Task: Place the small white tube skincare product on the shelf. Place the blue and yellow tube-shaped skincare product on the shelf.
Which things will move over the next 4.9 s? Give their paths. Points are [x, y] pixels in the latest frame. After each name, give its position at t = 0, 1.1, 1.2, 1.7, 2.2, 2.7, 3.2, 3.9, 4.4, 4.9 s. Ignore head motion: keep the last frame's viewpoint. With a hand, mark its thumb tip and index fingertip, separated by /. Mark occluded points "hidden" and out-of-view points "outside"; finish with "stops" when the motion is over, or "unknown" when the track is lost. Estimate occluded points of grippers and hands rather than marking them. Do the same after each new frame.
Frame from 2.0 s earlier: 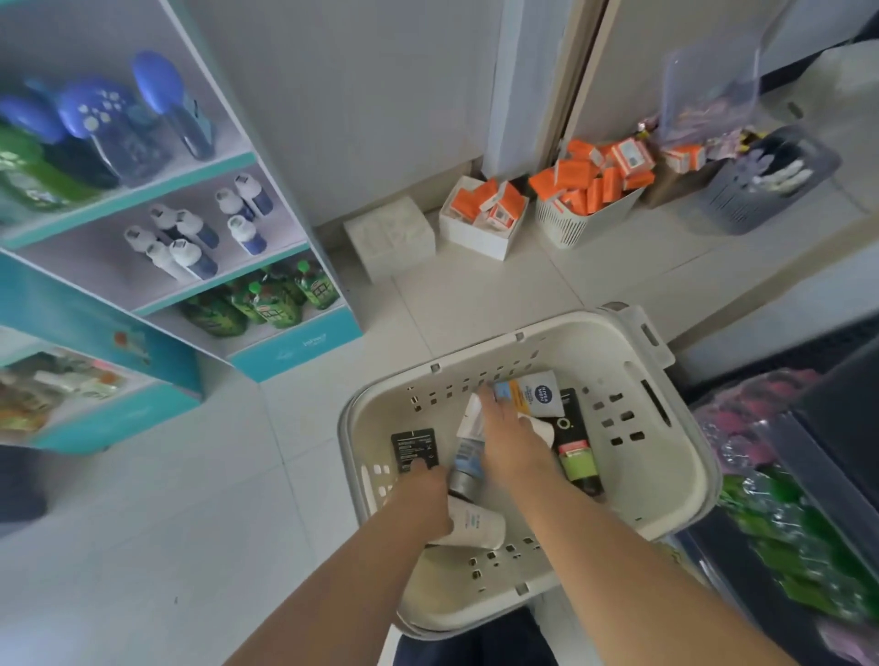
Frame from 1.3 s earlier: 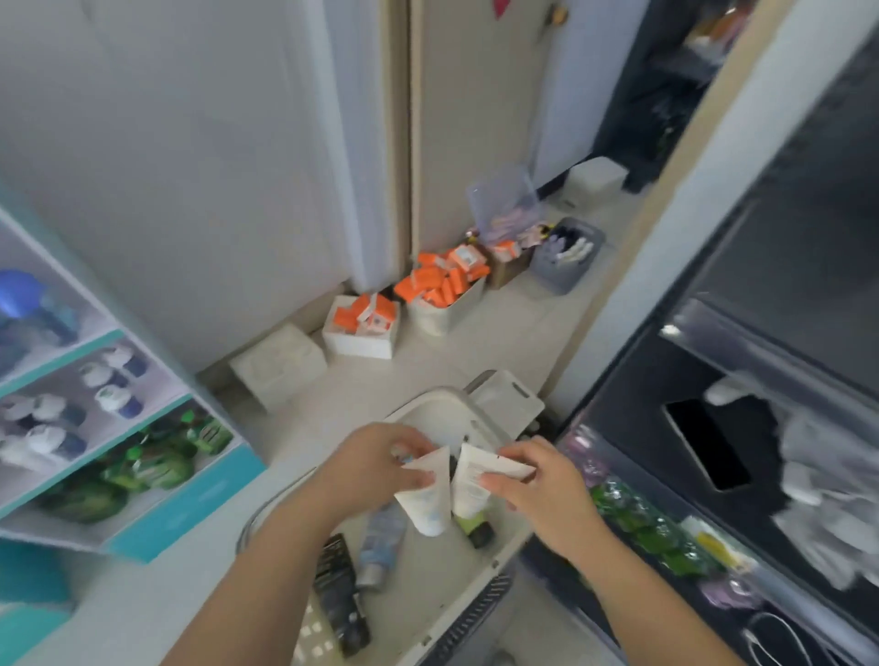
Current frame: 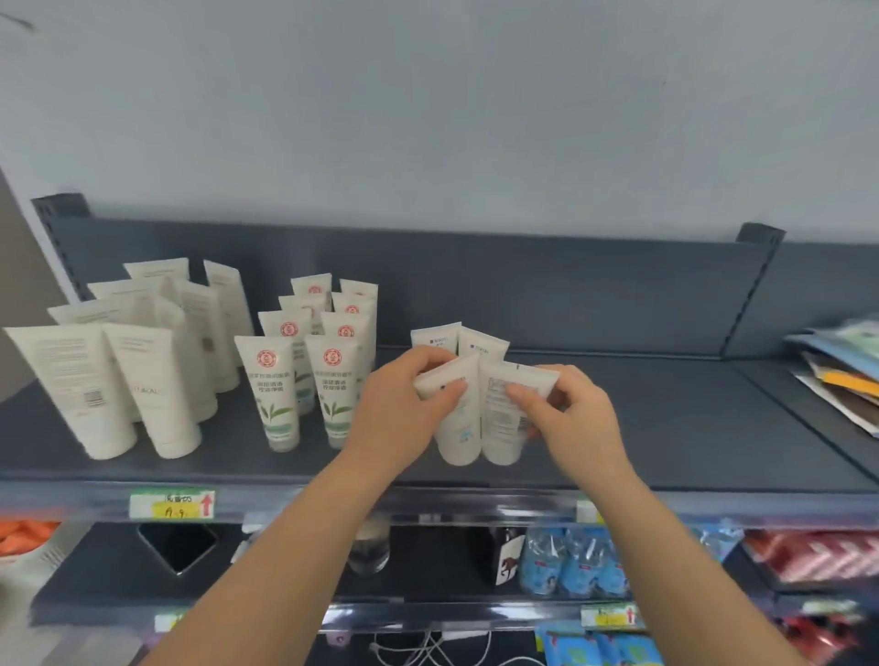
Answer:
small white tube: [456, 409] [426, 405] stops
small white tube: [507, 411] [478, 403] stops
left hand: [460, 383]/[459, 365] [319, 407]/[331, 359] [267, 415]/[283, 365] outside outside outside outside outside outside outside/[10, 484]
right hand: [512, 387]/[517, 380] [358, 383]/[379, 345] [302, 392]/[329, 345] outside outside outside outside outside outside [62, 458]/[40, 472]

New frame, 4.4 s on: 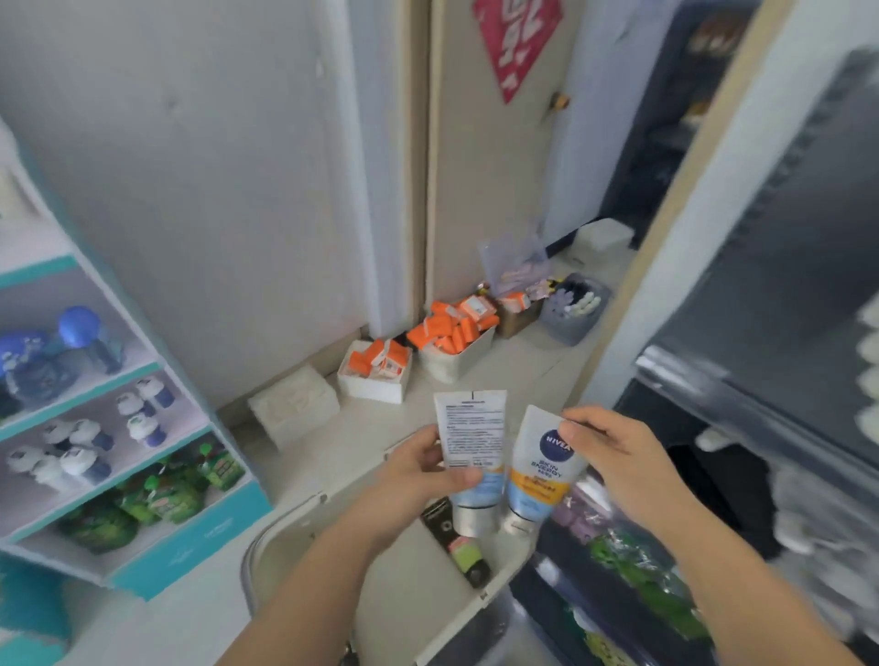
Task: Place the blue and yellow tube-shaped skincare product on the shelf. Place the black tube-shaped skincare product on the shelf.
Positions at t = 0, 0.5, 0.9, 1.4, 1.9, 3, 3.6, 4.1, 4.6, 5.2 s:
blue and yellow Nivea tube: [474, 457] outside hidden hidden hidden hidden hidden hidden hidden hidden
blue and yellow Nivea tube: [543, 468] outside hidden hidden hidden hidden hidden hidden hidden hidden
black and green tube: [338, 632] [338, 632] [338, 632] [338, 632] [338, 632] [338, 632] [338, 632] [338, 632] [338, 632] [327, 604]
left hand: [482, 481]/[475, 436] outside unknown
right hand: [560, 429]/[549, 434] outside unknown

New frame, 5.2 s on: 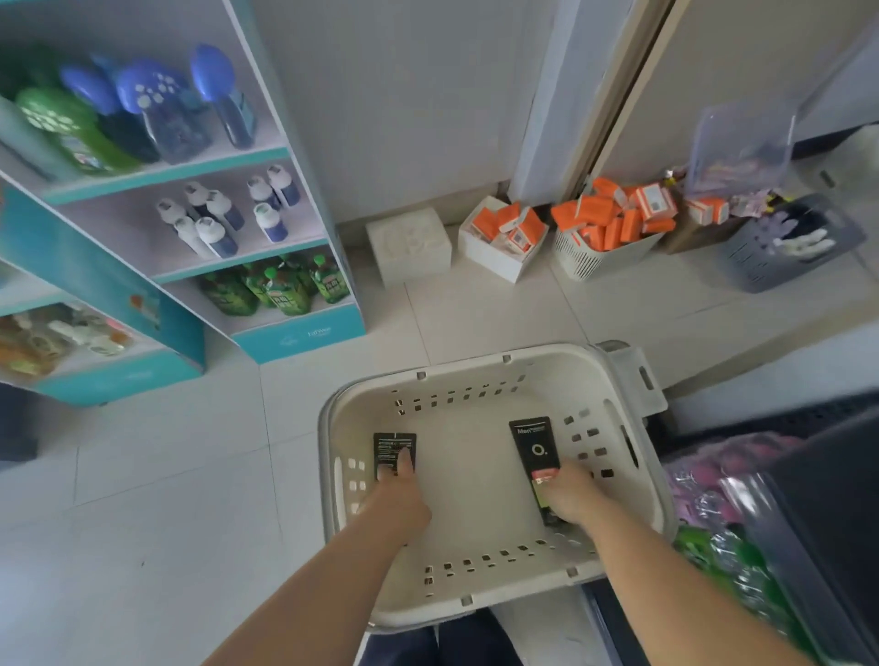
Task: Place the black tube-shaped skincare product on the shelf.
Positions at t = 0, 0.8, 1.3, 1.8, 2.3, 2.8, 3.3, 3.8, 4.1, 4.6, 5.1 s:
black and green tube: [394, 460] [459, 443] [686, 493] hidden hidden hidden hidden hidden hidden hidden hidden
black and green tube: [541, 467] [523, 444] [793, 553] hidden hidden hidden hidden hidden hidden hidden hidden
left hand: [414, 507]/[398, 447] [471, 457]/[469, 433] [685, 516]/[692, 440] unknown
right hand: [539, 490]/[540, 485] [519, 448]/[522, 425] [763, 569]/[803, 514] unknown

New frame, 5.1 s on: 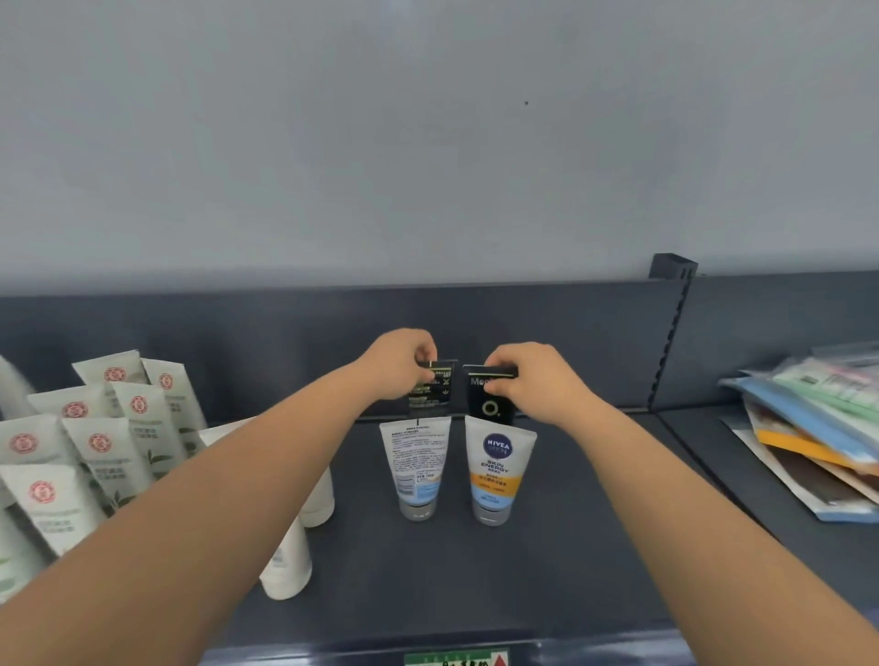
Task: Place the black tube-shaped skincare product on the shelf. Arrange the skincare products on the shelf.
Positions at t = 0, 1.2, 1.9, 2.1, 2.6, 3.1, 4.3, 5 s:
left hand: [432, 372]/[432, 362] [301, 417]/[283, 342] outside outside outside outside outside outside
right hand: [486, 384]/[483, 378] [313, 427]/[297, 348] [31, 506]/[88, 400] outside/[32, 416] outside outside outside outside

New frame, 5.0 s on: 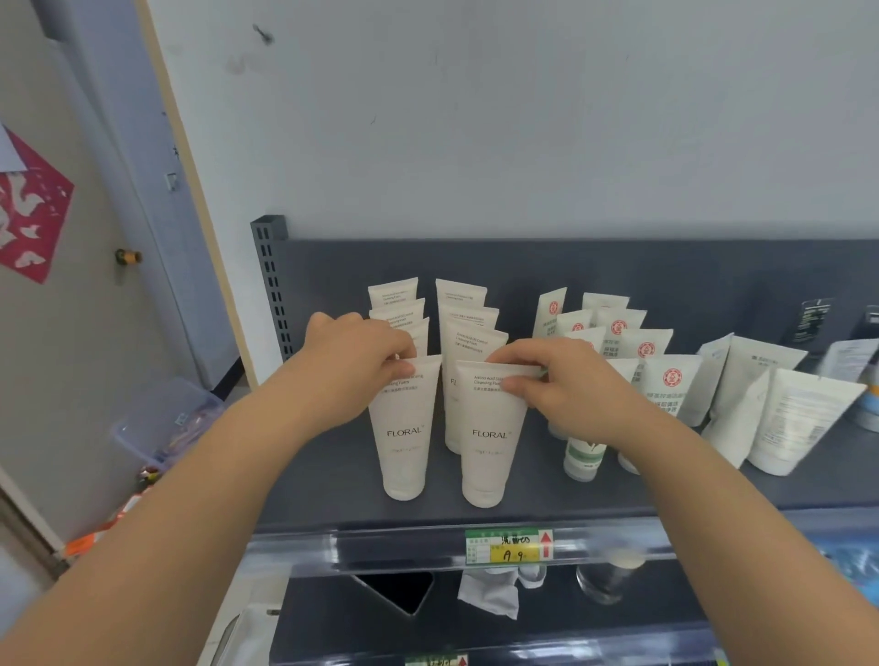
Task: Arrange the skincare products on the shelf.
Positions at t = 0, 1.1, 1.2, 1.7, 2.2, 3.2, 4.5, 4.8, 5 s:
large white Floral tube: [415, 338] [415, 338] [415, 338] [415, 338] [405, 348] [408, 359] stops
large white Floral tube: [475, 347] [475, 347] [475, 347] [475, 347] [472, 350] [496, 358] stops
large white Floral tube: [398, 313] [398, 313] [398, 313] [398, 313] [398, 313] [398, 313] [400, 322] [409, 326] [418, 329]
left hand: [412, 349]/[414, 357] [423, 404]/[423, 387] [423, 404]/[423, 388] [421, 410]/[420, 391] [408, 341]/[398, 321] [403, 359]/[413, 349] [390, 314]/[386, 297] [397, 327]/[404, 324] [407, 333]/[417, 328]
right hand: [505, 375]/[485, 362] [510, 390]/[491, 382] [509, 390]/[490, 378] [509, 388]/[491, 374] [476, 333]/[483, 326] [509, 362]/[506, 367] [480, 306]/[482, 295] [483, 323]/[477, 319] [499, 329]/[488, 327]

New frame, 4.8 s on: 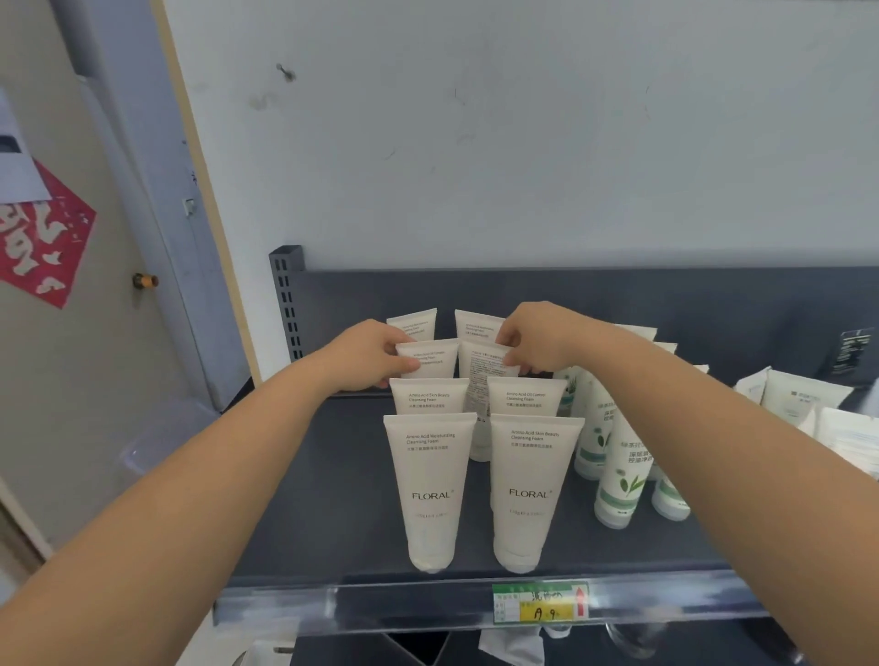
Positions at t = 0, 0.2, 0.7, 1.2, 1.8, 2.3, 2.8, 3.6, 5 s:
large white Floral tube: [488, 364] [500, 365] [512, 366] [511, 367] [517, 369] [517, 369] [517, 369] [517, 369] hidden
large white Floral tube: [415, 324] [415, 324] [415, 324] [415, 324] [414, 331] [443, 340] [443, 343] [439, 340] hidden
large white Floral tube: [478, 327] [478, 327] [478, 327] [478, 327] [479, 335] [510, 346] [513, 347] [516, 347] hidden
left hand: [417, 362]/[425, 359] [428, 369]/[438, 363] [423, 373]/[439, 368] [428, 371]/[440, 367] [404, 332]/[408, 324] [430, 342]/[440, 339] [430, 349]/[441, 345] [429, 350]/[437, 349] [671, 378]/[657, 358]
right hand: [507, 358]/[500, 353] [524, 365]/[512, 362] [534, 369]/[518, 369] [525, 368]/[513, 370] [491, 334]/[489, 320] [532, 343]/[517, 346] [538, 346]/[524, 350] [561, 336]/[539, 323] [744, 385]/[711, 368]

